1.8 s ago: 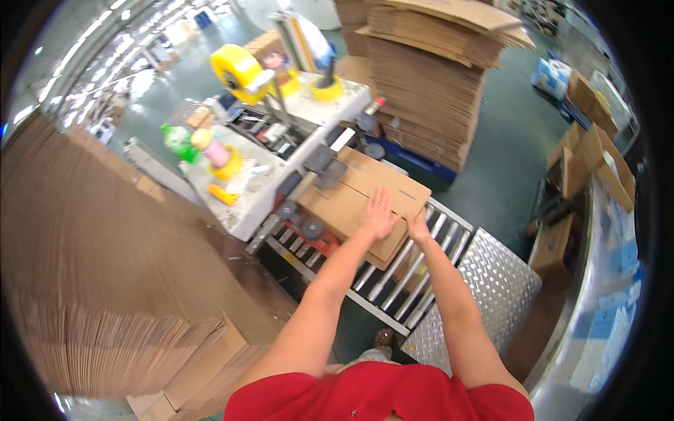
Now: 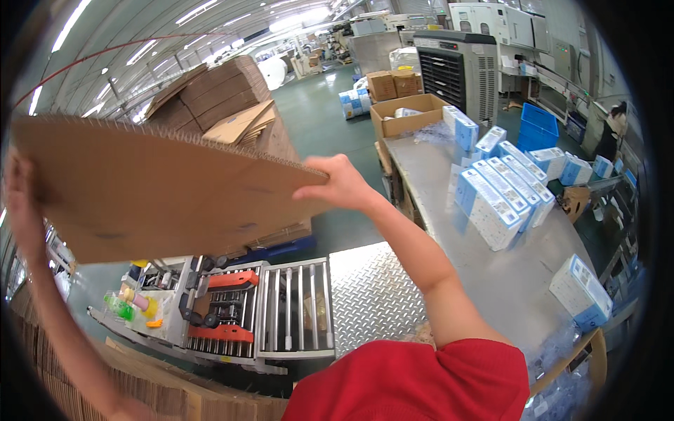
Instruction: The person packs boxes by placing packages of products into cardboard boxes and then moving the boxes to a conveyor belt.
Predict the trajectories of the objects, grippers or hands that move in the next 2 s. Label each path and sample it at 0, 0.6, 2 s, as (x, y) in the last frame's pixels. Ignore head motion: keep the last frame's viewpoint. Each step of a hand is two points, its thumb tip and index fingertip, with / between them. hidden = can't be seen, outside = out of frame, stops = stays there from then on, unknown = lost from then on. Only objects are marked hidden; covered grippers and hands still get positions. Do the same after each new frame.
empty foldable cardboard carton: (168, 195) (353, 295) (329, 304)
left hand: (52, 173)/(53, 162) (292, 260)/(267, 274) (302, 342)/(297, 333)
right hand: (297, 200)/(306, 168) (367, 280)/(376, 266) (311, 287)/(301, 274)

